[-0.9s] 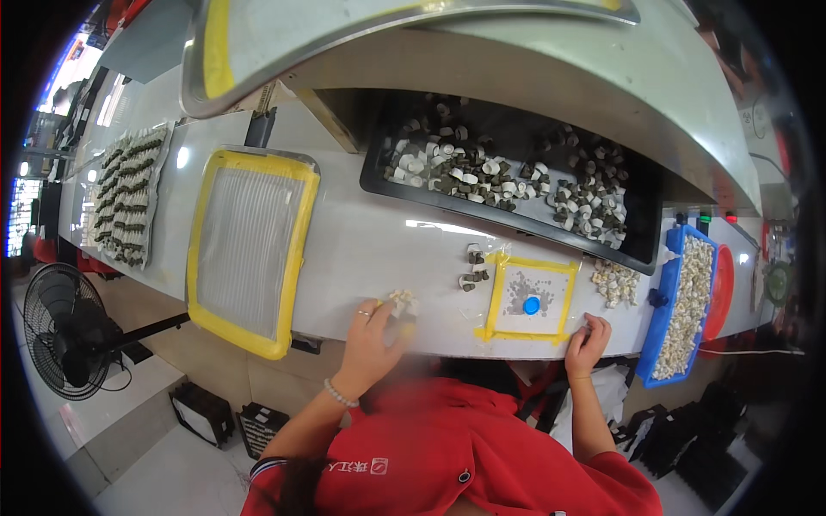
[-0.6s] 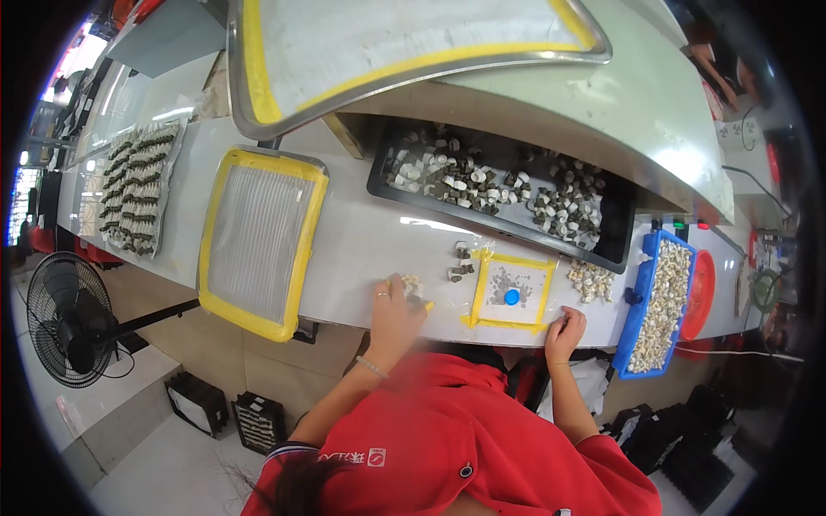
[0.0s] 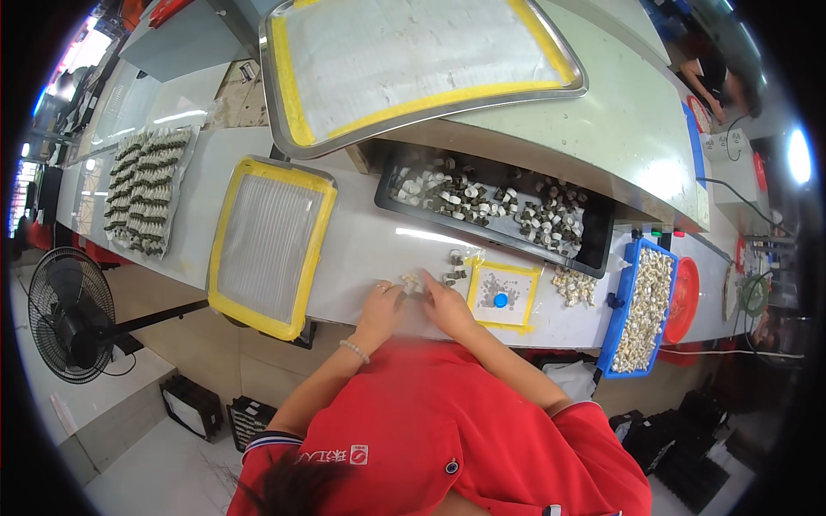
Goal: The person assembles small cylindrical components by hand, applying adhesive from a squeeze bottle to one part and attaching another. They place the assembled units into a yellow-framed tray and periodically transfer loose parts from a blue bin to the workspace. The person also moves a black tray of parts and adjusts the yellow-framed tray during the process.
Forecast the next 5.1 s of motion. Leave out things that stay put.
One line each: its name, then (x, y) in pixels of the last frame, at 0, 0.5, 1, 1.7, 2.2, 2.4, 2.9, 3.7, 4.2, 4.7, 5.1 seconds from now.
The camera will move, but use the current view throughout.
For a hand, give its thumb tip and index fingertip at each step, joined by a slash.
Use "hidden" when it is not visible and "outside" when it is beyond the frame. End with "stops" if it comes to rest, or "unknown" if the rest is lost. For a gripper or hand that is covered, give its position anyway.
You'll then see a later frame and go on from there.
small bunch of assembled cylindrical components: (412, 284) (411, 283) (410, 284) (406, 286) (320, 194) stops
black plastic tray with white liner: (497, 206) (497, 206) (497, 206) (497, 206) (497, 206) (497, 206) (497, 206) (504, 220) (491, 331) (373, 399) (373, 381)
heap of loose black-and-white cylindrical parts: (490, 204) (490, 204) (490, 204) (490, 204) (490, 204) (490, 204) (490, 204) (492, 222) (472, 333) (361, 325) (377, 311)
left hand: (399, 302)/(400, 287) (397, 298)/(398, 284) (403, 302)/(401, 286) (406, 295)/(400, 277) (326, 204)/(314, 194) (329, 204)/(316, 191) (348, 228)/(338, 207) (359, 215)/(362, 198) (322, 309)/(335, 295) (280, 310)/(295, 307) (271, 290)/(291, 301)
right hand: (424, 304)/(424, 275) (419, 305)/(420, 276) (415, 302)/(421, 278) (418, 303)/(405, 275) (435, 318)/(434, 296) (436, 326)/(437, 304) (519, 335)/(532, 319) (597, 269)/(603, 263) (656, 418)/(646, 380) (654, 500)/(588, 488) (739, 356)/(662, 416)

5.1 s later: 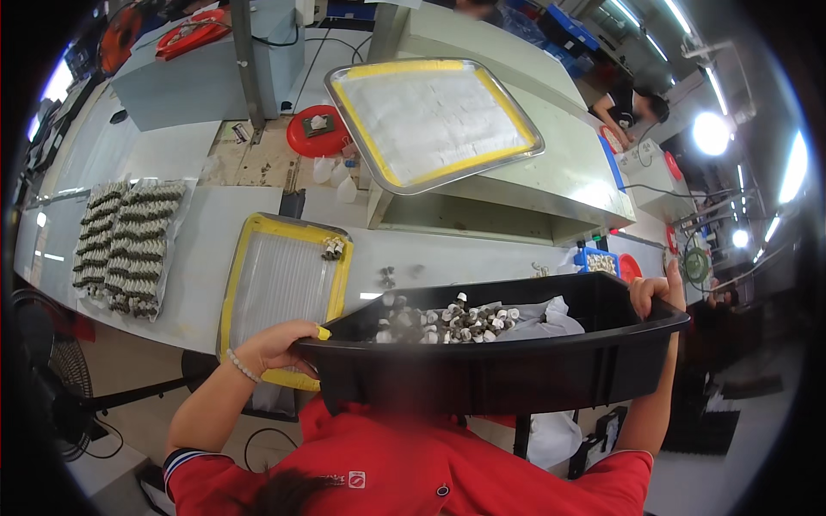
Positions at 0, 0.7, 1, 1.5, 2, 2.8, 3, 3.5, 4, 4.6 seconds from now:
black plastic tray with white liner: (488, 342) (501, 317) (501, 327) (504, 333) (505, 340) (503, 369) (503, 373) (497, 396) (436, 391) (257, 468)
heap of loose black-and-white cylindrical parts: (439, 321) (404, 268) (404, 272) (403, 273) (399, 263) (394, 272) (394, 272) (394, 272) (394, 272) hidden
left hand: (316, 334)/(332, 344) (321, 307)/(338, 315) (359, 311)/(395, 305) (371, 311)/(410, 307) (370, 311)/(405, 307) (363, 325)/(397, 319) (369, 318)/(401, 314) (369, 334)/(396, 334) (296, 333)/(317, 333) outside
right hand: (677, 259)/(651, 315) (662, 193)/(656, 245) (678, 207)/(665, 269) (680, 214)/(670, 272) (697, 233)/(686, 289) (708, 282)/(691, 335) (725, 308)/(702, 360) (708, 336)/(682, 384) (715, 354)/(684, 396) (191, 416)/(242, 422)

